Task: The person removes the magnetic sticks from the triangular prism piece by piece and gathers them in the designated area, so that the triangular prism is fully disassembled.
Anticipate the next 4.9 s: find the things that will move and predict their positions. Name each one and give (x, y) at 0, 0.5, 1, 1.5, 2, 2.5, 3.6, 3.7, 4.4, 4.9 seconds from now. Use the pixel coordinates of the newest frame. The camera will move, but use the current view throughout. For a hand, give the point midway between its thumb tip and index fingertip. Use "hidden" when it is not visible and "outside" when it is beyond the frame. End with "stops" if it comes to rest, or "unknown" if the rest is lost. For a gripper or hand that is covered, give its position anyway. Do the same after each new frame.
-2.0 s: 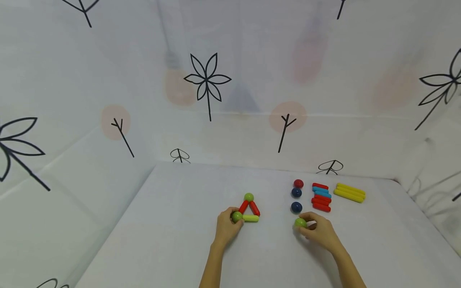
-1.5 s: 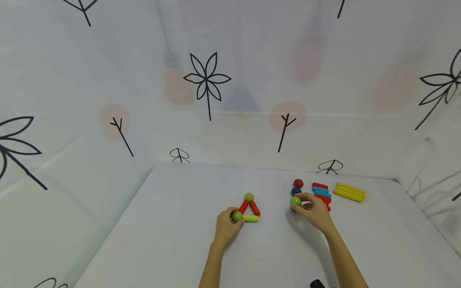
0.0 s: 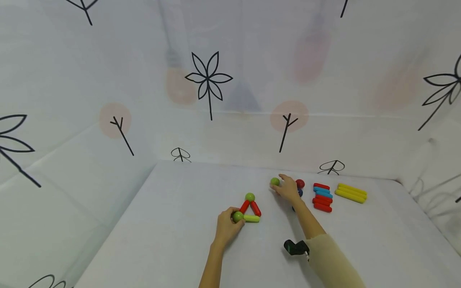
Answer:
green magnetic ball: (275, 182) (281, 201) stops
green magnetic ball: (250, 198) (250, 198) (252, 199) (257, 204) (257, 207) (256, 210) (251, 213) stops
red magnetic stick: (256, 209) (256, 209) (256, 209) (264, 213) (266, 214) (268, 213) (264, 216) (264, 216) (287, 206) (333, 206)
lime green magnetic stick: (252, 218) (252, 218) (252, 221) (252, 225) (243, 224) (241, 226) (238, 234) stops
left hand: (249, 218) (248, 218) (249, 219) (248, 220) (243, 213) (241, 213) (260, 214) stops
right hand: (283, 181) (274, 198) (264, 214) (271, 216) (273, 217) (274, 216) (270, 219) (270, 219) (294, 207) (342, 206)

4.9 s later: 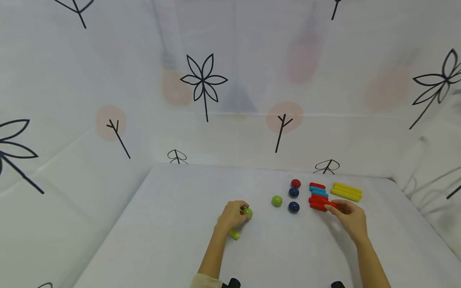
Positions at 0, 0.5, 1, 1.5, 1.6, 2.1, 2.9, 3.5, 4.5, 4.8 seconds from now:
green magnetic ball: (248, 213) (247, 213) (248, 213) (247, 213) (247, 213) (247, 212) (253, 219) (258, 219) (279, 210) (279, 209)
red magnetic stick: (328, 205) (321, 211) stops
left hand: (256, 214) (256, 214) (256, 214) (251, 213) (247, 215) (239, 221) (245, 222) (244, 220) (236, 221) (236, 221)
right hand: (337, 204) (332, 212) (332, 214) (294, 219) (284, 221) (263, 217) (255, 220) (262, 220) (287, 212) (289, 211)

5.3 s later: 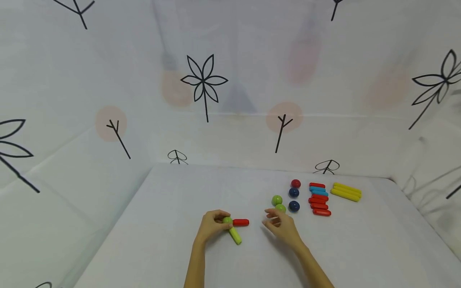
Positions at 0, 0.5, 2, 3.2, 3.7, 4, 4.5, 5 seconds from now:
green magnetic ball: (228, 222) (235, 223) (237, 217) (237, 215) (237, 216) (238, 216) (238, 218) (241, 221)
red magnetic stick: (241, 222) (249, 225) (289, 216) (325, 217) (319, 215) stops
lime green magnetic stick: (235, 235) (240, 238) (241, 231) (244, 229) (244, 228) (244, 229) (249, 228) (253, 229)
left hand: (236, 222) (245, 223) (244, 218) (244, 217) (244, 217) (245, 217) (245, 220) (251, 223)
right hand: (271, 218) (254, 224) (295, 217) (336, 216) (333, 216) (333, 217) (312, 214) (271, 224)

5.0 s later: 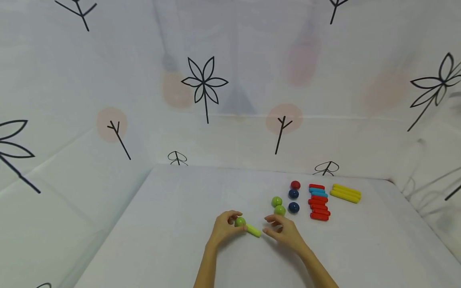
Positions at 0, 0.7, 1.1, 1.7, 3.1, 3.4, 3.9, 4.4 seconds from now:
lime green magnetic stick: (253, 230) (255, 229) (255, 226) (258, 224) (297, 211) (307, 209) (320, 211) (328, 216)
right hand: (271, 225) (264, 231) (264, 226) (265, 226) (305, 212) (315, 210) (328, 211) (336, 216)

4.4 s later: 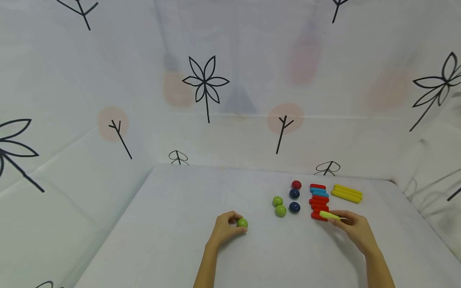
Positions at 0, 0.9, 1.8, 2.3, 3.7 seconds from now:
green magnetic ball: (243, 223) (243, 224) (243, 224) (242, 224) (261, 201)
left hand: (251, 226) (251, 226) (251, 226) (251, 226) (269, 201)

